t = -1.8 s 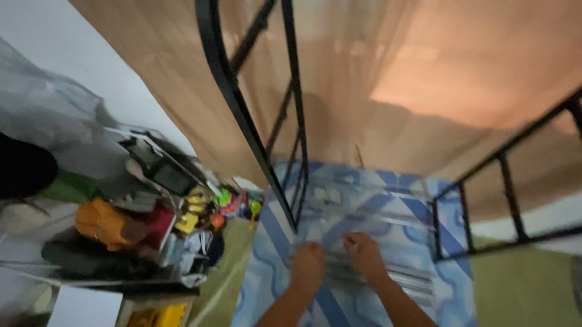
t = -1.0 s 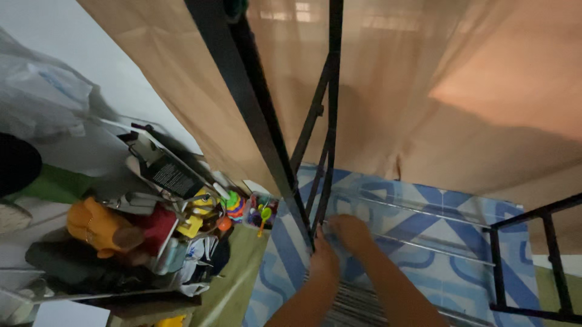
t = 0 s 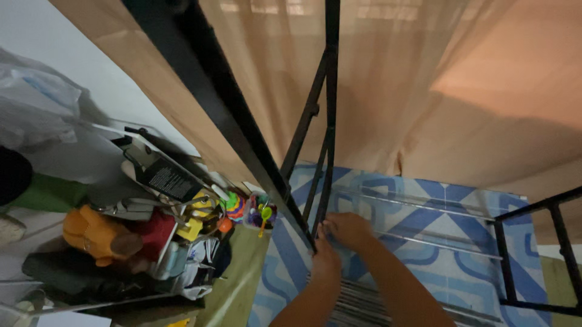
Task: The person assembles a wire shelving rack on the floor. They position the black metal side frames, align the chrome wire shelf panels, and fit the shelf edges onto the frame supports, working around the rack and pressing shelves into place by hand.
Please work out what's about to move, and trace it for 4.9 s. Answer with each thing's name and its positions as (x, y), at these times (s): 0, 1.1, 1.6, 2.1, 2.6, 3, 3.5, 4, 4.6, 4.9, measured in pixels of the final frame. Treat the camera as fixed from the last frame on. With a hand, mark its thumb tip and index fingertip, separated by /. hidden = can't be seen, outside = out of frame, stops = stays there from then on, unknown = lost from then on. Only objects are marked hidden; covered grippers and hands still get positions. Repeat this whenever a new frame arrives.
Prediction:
black arched side frame: (305, 127) (304, 129) (288, 125) (295, 120) stops
black arched side frame: (555, 254) (555, 254) (555, 254) (555, 254) (555, 254) outside outside outside outside outside
chrome rod: (414, 241) (415, 242) (410, 242) (403, 241) (391, 238) (382, 238) (381, 242) (383, 240) (395, 239) (406, 255)
left hand: (317, 262)/(322, 244) (319, 258)/(320, 244) (316, 252)/(320, 231) (355, 252)/(353, 235) (470, 266)/(471, 261) (488, 259)/(486, 248) (482, 256)/(476, 252) (470, 265)/(467, 258) (474, 276)/(477, 273) (491, 310)/(500, 306)
right hand: (324, 220)/(325, 221) (323, 230)/(330, 229) (339, 230)/(340, 220) (410, 257)/(413, 243) (486, 306)/(492, 301) (476, 293)/(495, 276) (480, 289)/(497, 270) (476, 288)/(503, 271) (477, 296)/(518, 279) (518, 325)/(508, 316)

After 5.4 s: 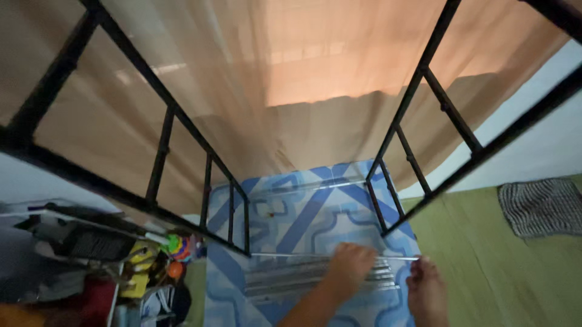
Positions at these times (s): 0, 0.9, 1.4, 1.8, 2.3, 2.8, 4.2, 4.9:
black arched side frame: (162, 159) (162, 159) (162, 159) (162, 159) (162, 159) (162, 159) (179, 173) (171, 172)
bundle of chrome rods: (314, 277) (319, 279) (318, 278) (319, 279) (317, 278) (294, 270) stops
left hand: (369, 266)/(375, 254) (306, 279)/(311, 272) (301, 277)/(306, 268) (300, 276)/(306, 265) (295, 269)/(297, 263) (267, 217)/(264, 209) (250, 212)/(249, 211) (251, 213)/(246, 208)
right hand: (419, 251)/(411, 256) (341, 277)/(336, 268) (338, 274)/(336, 267) (340, 275)/(335, 265) (329, 267)/(326, 259) (295, 229)/(293, 227) (251, 204)/(255, 205) (253, 204)/(257, 204)

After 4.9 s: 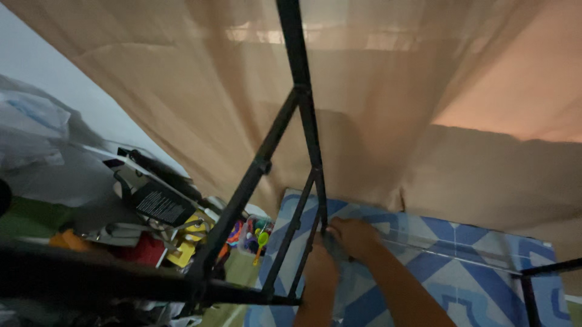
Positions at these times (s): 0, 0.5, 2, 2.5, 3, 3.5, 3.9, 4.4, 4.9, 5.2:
black arched side frame: (259, 177) (238, 180) (271, 78) (347, 69) (391, 106) (373, 89) (372, 92) (364, 95) stops
chrome rod: (426, 252) (425, 252) (527, 304) stops
left hand: (323, 239)/(318, 229) (318, 240)/(313, 232) (322, 266)/(328, 258) (309, 233)/(300, 218) (338, 188)/(306, 138) (328, 176)/(306, 124) (321, 178)/(294, 125) (381, 259)/(378, 228) (488, 311)/(491, 304) (490, 294)/(494, 288)
right hand: (328, 227)/(332, 228) (331, 231)/(337, 227) (374, 193)/(363, 170) (416, 170)/(409, 147) (421, 177)/(417, 155) (411, 164)/(408, 143) (411, 174)/(427, 142) (490, 272)/(508, 240) outside/(496, 321) (511, 311)/(528, 290)

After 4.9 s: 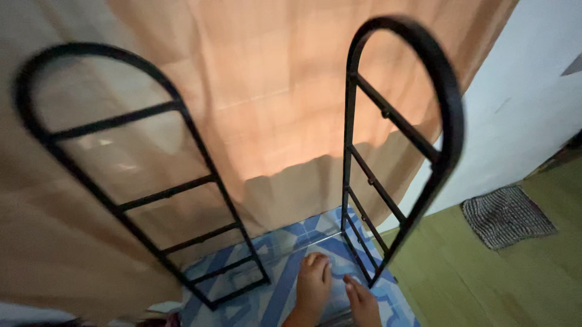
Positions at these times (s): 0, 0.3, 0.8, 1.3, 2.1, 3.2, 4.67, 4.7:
black arched side frame: (387, 163) (387, 163) (392, 185) (406, 184) (414, 183) (364, 155) (296, 139) (296, 138)
chrome rod: (305, 247) (305, 247) (296, 243) (293, 244) (289, 247) (276, 276) hidden hidden
left hand: (329, 263)/(328, 258) (333, 252)/(333, 247) (342, 236)/(339, 229) (342, 232)/(341, 231) (340, 233)/(340, 232) (244, 290)/(248, 281) (185, 314)/(189, 310) (186, 314)/(190, 310)
right hand: (344, 275)/(341, 266) (344, 254)/(345, 238) (348, 241)/(349, 233) (351, 246)/(350, 234) (351, 249)/(351, 235) (342, 236)/(340, 228) (294, 258)/(283, 259) (295, 258)/(282, 258)

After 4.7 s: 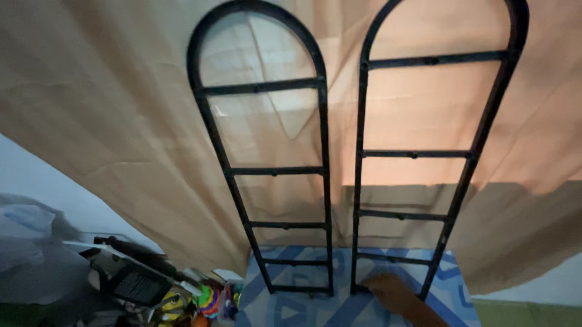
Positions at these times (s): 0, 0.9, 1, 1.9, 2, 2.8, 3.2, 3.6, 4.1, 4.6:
black arched side frame: (415, 154) (402, 212) stops
left hand: (245, 293)/(249, 291) outside outside outside outside outside outside outside outside (261, 277)/(246, 259)
right hand: (366, 286)/(351, 281) outside outside outside outside outside outside outside outside (373, 293)/(368, 280)

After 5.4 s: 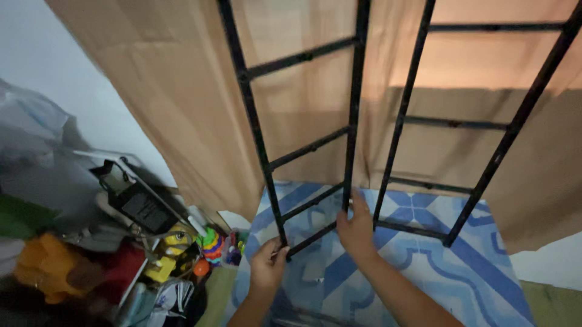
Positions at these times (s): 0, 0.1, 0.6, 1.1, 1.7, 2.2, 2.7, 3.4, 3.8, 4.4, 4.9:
black arched side frame: (307, 118) (295, 132) (275, 146) (257, 172) (268, 171) (266, 178) (258, 210) (274, 188) (257, 184) (260, 184) (263, 182)
chrome rod: hidden hidden hidden hidden hidden hidden hidden outside (417, 319) (398, 303) (396, 304)
left hand: (289, 242)/(286, 231) (289, 245)/(286, 235) (293, 269)/(295, 254) (279, 277)/(278, 265) (289, 281)/(287, 264) (289, 280)/(290, 265) (290, 280)/(291, 266) (290, 280)/(291, 267) stops
right hand: (342, 208)/(352, 184) (338, 207)/(347, 184) (325, 213)/(334, 183) (296, 233)/(292, 204) (286, 265)/(277, 245) (318, 287)/(313, 280) outside outside (343, 305)/(332, 285) (330, 294)/(322, 280) (330, 296)/(322, 280)

